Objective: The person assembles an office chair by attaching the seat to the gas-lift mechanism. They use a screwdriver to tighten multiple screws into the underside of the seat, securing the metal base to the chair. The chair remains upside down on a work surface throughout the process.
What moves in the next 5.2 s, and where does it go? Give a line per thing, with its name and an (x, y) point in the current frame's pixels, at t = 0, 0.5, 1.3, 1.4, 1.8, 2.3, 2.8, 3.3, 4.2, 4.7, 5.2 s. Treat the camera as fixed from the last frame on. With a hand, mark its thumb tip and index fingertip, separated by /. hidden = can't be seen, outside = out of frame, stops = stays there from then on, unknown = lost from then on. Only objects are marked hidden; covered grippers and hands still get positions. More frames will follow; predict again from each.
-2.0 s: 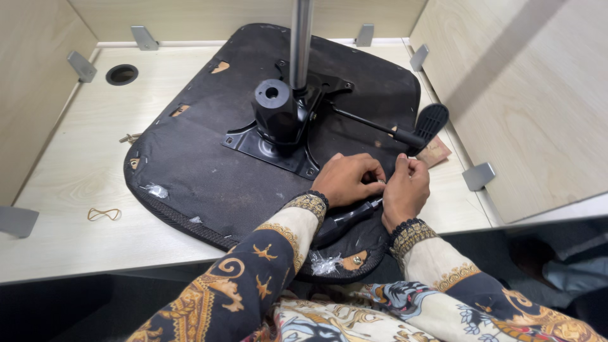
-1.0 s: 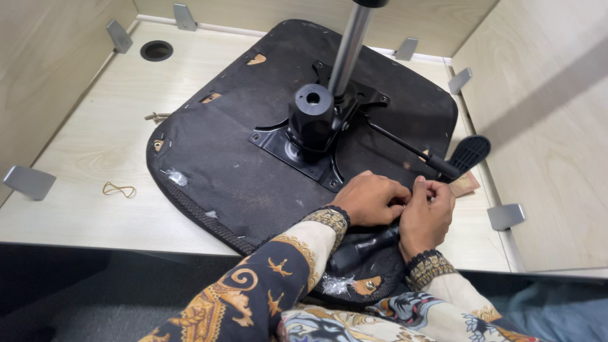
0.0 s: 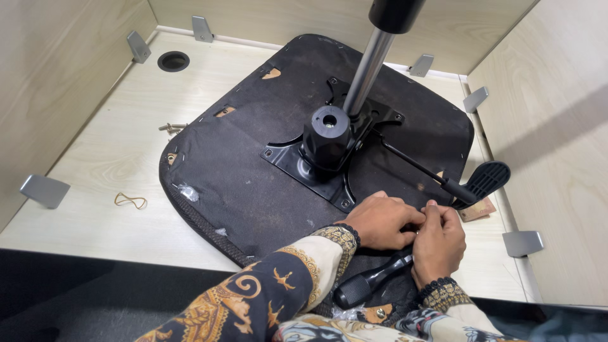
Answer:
right hand: (432, 203)/(422, 214) (430, 201)/(423, 213) (434, 203)/(422, 213) (432, 205)/(422, 214) (429, 203)/(422, 211) (422, 200)/(416, 214) (426, 199)/(421, 210) (433, 198)/(419, 210) (453, 198)/(449, 207) (446, 196)/(441, 205) (437, 198)/(436, 207)

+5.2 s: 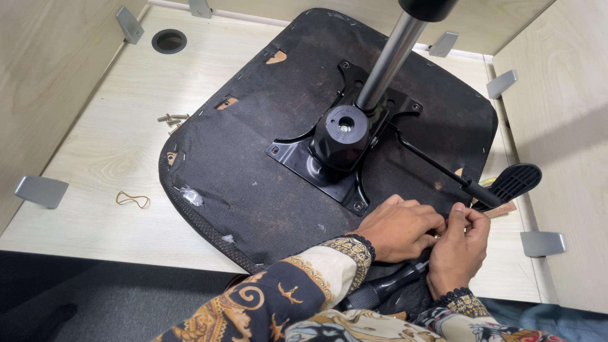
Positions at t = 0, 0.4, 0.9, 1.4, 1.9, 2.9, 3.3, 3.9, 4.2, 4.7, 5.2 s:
small metal screw: (434, 236) (435, 235) (435, 237) (438, 235) (439, 236) (440, 237) (439, 237) (438, 240) (437, 235) (437, 239) (427, 205)
left hand: (432, 243)/(438, 235) (435, 242)/(438, 230) (434, 242)/(435, 228) (436, 240)/(444, 233) (437, 241)/(439, 228) (435, 241)/(446, 233) (435, 243)/(438, 232) (434, 244)/(441, 235) (433, 242)/(439, 226) (437, 242)/(444, 236) (434, 210)/(431, 201)
right hand: (459, 206)/(456, 214) (455, 205)/(450, 213) (457, 206)/(444, 216) (458, 207)/(448, 215) (457, 209)/(446, 218) (459, 208)/(448, 216) (459, 208)/(447, 215) (456, 211)/(445, 217) (457, 210)/(445, 215) (457, 212)/(447, 218) (444, 209)/(437, 214)

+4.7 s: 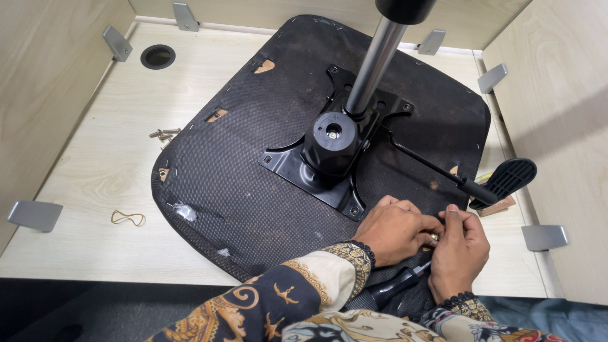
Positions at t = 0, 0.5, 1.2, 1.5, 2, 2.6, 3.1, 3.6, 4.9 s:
black fabric chair seat: (321, 166) (321, 166) (331, 172) (328, 176) (324, 174) (329, 173) (331, 169) (327, 162) (337, 175)
black gas-lift mechanism with plate and lever: (336, 141) (336, 141) (342, 134) (340, 136) (336, 134) (335, 136) (336, 132) (335, 123) (343, 130)
small metal screw: (433, 237) (420, 203) hidden hidden hidden hidden hidden hidden hidden
left hand: (434, 239)/(440, 233) (427, 208)/(425, 199) (322, 172)/(306, 113) (329, 172)/(304, 105) (344, 162)/(305, 127) (341, 165)/(300, 134) (343, 162)/(299, 135) (347, 157)/(299, 129) (346, 159)/(310, 113)
right hand: (453, 208)/(443, 215) (439, 206)/(433, 211) (330, 173)/(379, 130) (327, 171)/(384, 113) (331, 173)/(394, 123) (334, 174)/(363, 126) (335, 172)/(369, 119) (339, 166)/(359, 107) (354, 160)/(374, 128)

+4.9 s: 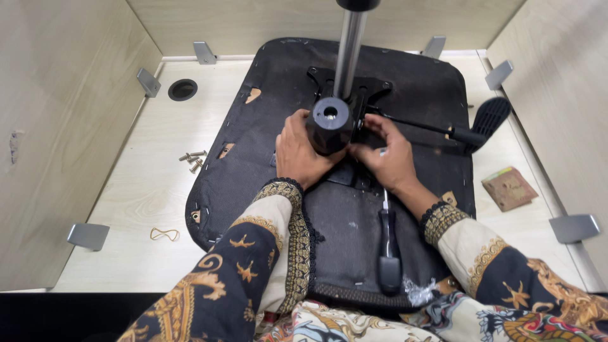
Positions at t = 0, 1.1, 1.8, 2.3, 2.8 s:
black gas-lift mechanism with plate and lever: (337, 122) (329, 132) stops
black-handled screwdriver: (388, 236) (355, 213) (485, 140) (475, 141) (467, 139)
left hand: (345, 149)/(306, 113) (372, 205)/(349, 208) (350, 184)/(346, 168) (350, 188)/(339, 169) (348, 194)/(335, 164)
right hand: (354, 150)/(368, 119) (379, 211)/(370, 191) (437, 164)/(449, 152) (439, 168)/(449, 159) (434, 170)/(444, 161)

